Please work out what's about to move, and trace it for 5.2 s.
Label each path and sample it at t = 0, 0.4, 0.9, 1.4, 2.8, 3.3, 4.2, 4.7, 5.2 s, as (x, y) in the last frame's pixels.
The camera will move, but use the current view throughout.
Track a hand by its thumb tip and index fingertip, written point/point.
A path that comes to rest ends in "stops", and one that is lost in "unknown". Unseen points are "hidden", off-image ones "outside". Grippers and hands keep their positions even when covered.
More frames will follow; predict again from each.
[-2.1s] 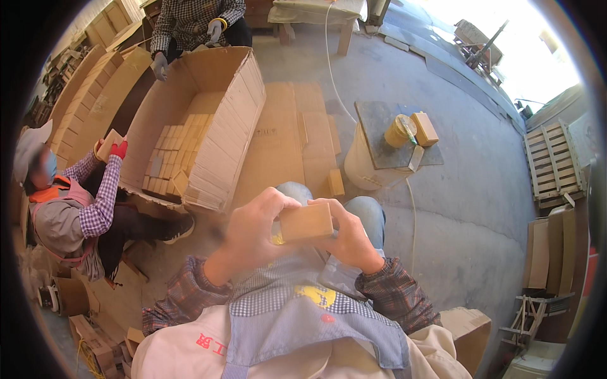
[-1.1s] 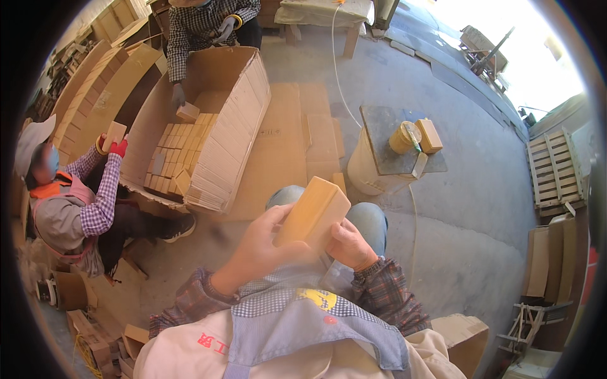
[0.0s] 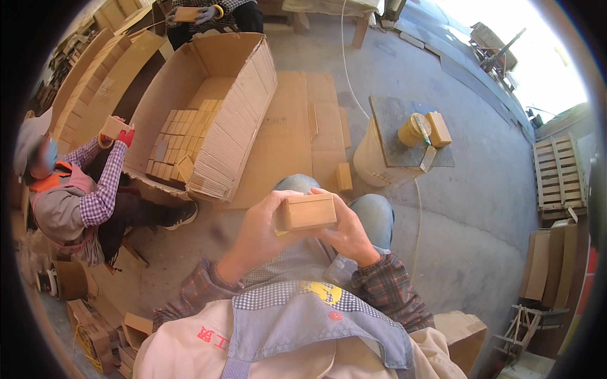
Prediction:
small wooden box: (308, 212) (305, 212) (318, 210) (311, 202) (249, 138) (259, 165) (399, 137) stops
small wooden box: (115, 128) (115, 128) (115, 128) (115, 128) (115, 128) (115, 128) (164, 164) (197, 143) (272, 207)
green utility knife: (422, 131) (422, 131) (422, 131) (420, 127) (345, 154) (279, 140) (423, 142) (437, 168) (311, 216)
left hand: (309, 232)/(299, 193) (308, 231)/(295, 199) (320, 228)/(306, 196) (311, 224)/(298, 195) (261, 157)/(245, 139) (227, 184)/(210, 144) (162, 166)/(153, 150) (203, 158)/(186, 135) (287, 235)/(283, 202)
right hand: (308, 231)/(313, 191) (307, 232)/(313, 190) (315, 231)/(321, 188) (417, 136)/(422, 133) (345, 176)/(339, 165) (285, 194)/(288, 165) (399, 148)/(414, 150) (428, 173)/(428, 165) (325, 227)/(316, 214)

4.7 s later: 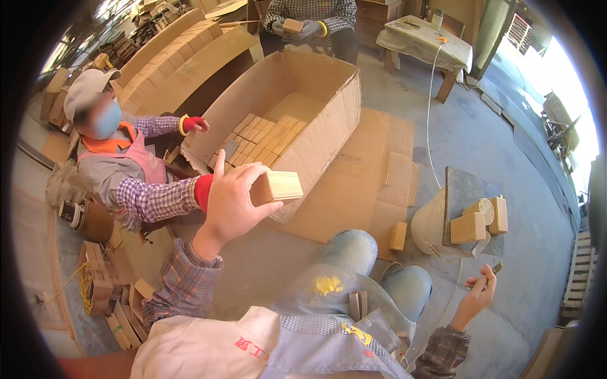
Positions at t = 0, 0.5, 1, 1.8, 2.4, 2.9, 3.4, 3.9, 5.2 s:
small wooden box: (277, 189) (343, 300) (337, 295) (338, 292) (339, 290) (339, 291) (339, 290) (357, 292) (338, 282)
green utility knife: (493, 272) (371, 307) (354, 311) (351, 307) (352, 302) (353, 303) (353, 304) (459, 283) hidden
left hand: (278, 203)/(266, 172) (339, 305)/(347, 275) (345, 311)/(353, 282) (343, 312)/(356, 282) (344, 312)/(358, 283) (345, 311)/(358, 285) (344, 310)/(358, 284) (336, 312)/(347, 283) (338, 288)/(342, 262)
right hand: (483, 273)/(485, 264) (377, 310)/(374, 295) (359, 316)/(358, 306) (362, 318)/(359, 308) (364, 313)/(362, 304) (366, 314)/(362, 307) (364, 315)/(360, 307) (457, 285)/(461, 273) (365, 344)/(372, 333)

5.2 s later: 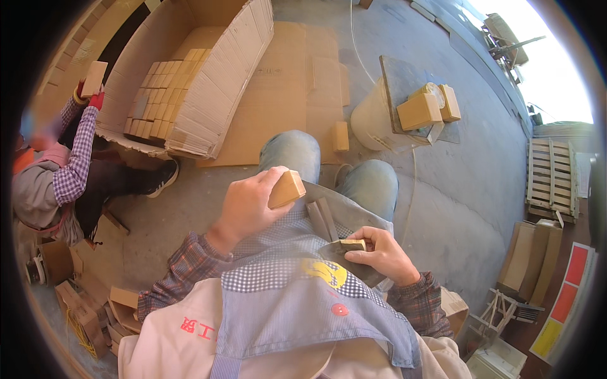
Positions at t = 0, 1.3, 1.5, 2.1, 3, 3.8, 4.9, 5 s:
small wooden box: (286, 189) (284, 193) (281, 198) (278, 182) (178, 117) (157, 119) hidden hidden
sandpaper pad: (349, 250) (316, 212) (306, 203) (336, 207) (335, 216) (362, 202) (376, 215) (374, 214)
left hand: (291, 203)/(286, 171) (288, 217)/(285, 182) (287, 214)/(286, 181) (282, 202)/(278, 162) (151, 112)/(165, 102) (155, 123)/(148, 124) (337, 145)/(345, 144) (336, 143)/(344, 142)
right hand: (344, 259)/(348, 244) (296, 205)/(306, 210) (287, 189)/(301, 194) (314, 197)/(329, 199) (319, 225)/(334, 214) (351, 196)/(364, 191) (359, 227)/(371, 195) (360, 227)/(370, 199)

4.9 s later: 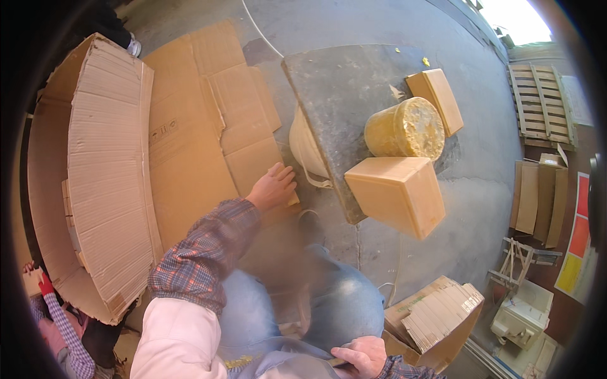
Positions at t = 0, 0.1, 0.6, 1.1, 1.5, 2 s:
small wooden box: (396, 194) (396, 194) (396, 194) (401, 191) (332, 107) (363, 61)
sandpaper pad: (340, 360) (337, 361) (323, 363) (318, 365) (316, 367) hidden
left hand: (285, 190)/(295, 182) (282, 189)/(292, 180) (282, 194)/(287, 170) (389, 228)/(424, 163) (340, 138)/(354, 73) (363, 83)/(374, 23)
right hand: (323, 369)/(327, 347) (325, 366)/(328, 347) (310, 363)/(324, 346) (311, 363)/(324, 348) (315, 367)/(326, 352) (316, 369)/(325, 353)

